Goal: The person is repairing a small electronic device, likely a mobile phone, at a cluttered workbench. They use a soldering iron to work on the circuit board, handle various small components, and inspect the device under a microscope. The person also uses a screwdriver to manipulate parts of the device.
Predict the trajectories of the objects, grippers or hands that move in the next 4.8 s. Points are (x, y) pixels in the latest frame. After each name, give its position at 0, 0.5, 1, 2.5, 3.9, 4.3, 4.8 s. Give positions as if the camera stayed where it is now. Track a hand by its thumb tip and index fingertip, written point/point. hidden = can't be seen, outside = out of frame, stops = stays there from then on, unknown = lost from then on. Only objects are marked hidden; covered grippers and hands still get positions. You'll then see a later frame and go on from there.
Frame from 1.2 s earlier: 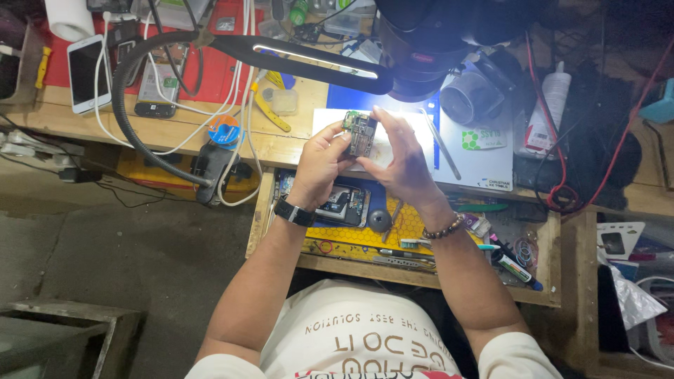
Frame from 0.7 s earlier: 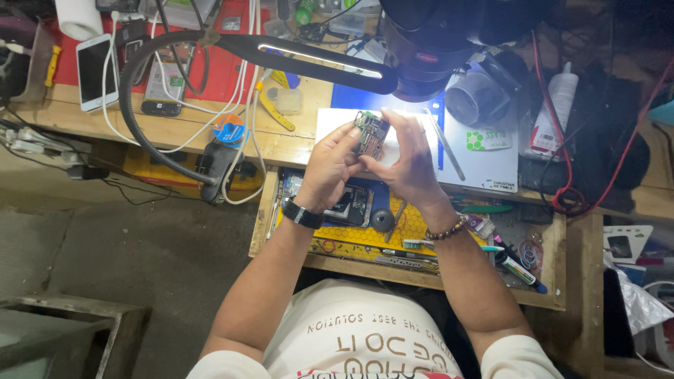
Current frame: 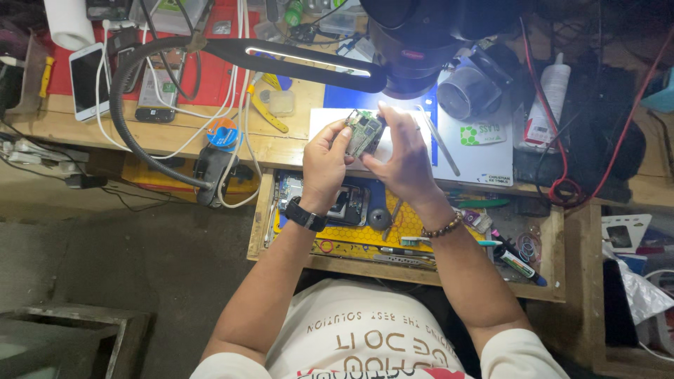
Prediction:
small green circuit board: (363, 134) (365, 132) (370, 132) (375, 139) (363, 105) stops
wooden tool drawer with yellow mat: (406, 232) (406, 232) (406, 232) (406, 232) (406, 232) (410, 218) (418, 222)
left hand: (347, 131)/(356, 123) (347, 126)/(358, 121) (351, 123)/(354, 125) (357, 133)/(374, 130) (309, 215)/(305, 210) (342, 265)/(323, 250) (346, 269)/(320, 253)
right hand: (363, 157)/(382, 106) (360, 151)/(378, 116) (355, 153)/(374, 115) (369, 164)/(371, 122) (374, 140)/(389, 109) (457, 256)/(472, 259) (432, 284)/(460, 272)

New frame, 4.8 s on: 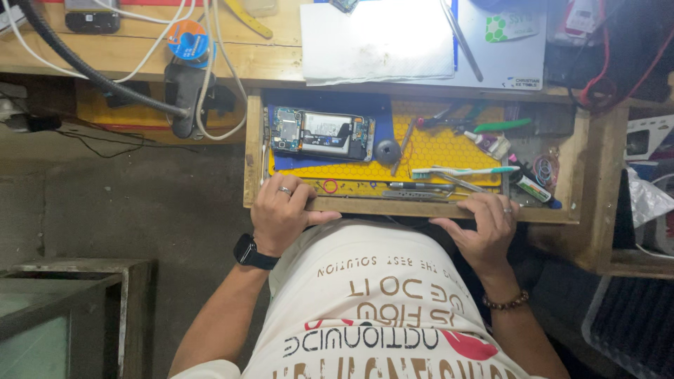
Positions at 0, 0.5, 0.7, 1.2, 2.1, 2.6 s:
wooden tool drawer with yellow mat: (415, 156) (413, 152) (414, 128) (419, 116) (415, 104) (415, 104)
wooden drawer with dark interior: hidden hidden hidden (416, 145) (406, 152) (393, 155)
left hand: (336, 215)/(306, 200) (337, 213)/(306, 199) (343, 174)/(308, 163) (353, 123)/(316, 106) (364, 181)/(345, 170) (424, 151)/(399, 158)
right hand: (430, 223)/(461, 208) (432, 219)/(462, 203) (433, 180)/(463, 167) (436, 130)/(471, 123) (445, 189)/(454, 175) (500, 153)/(510, 164)

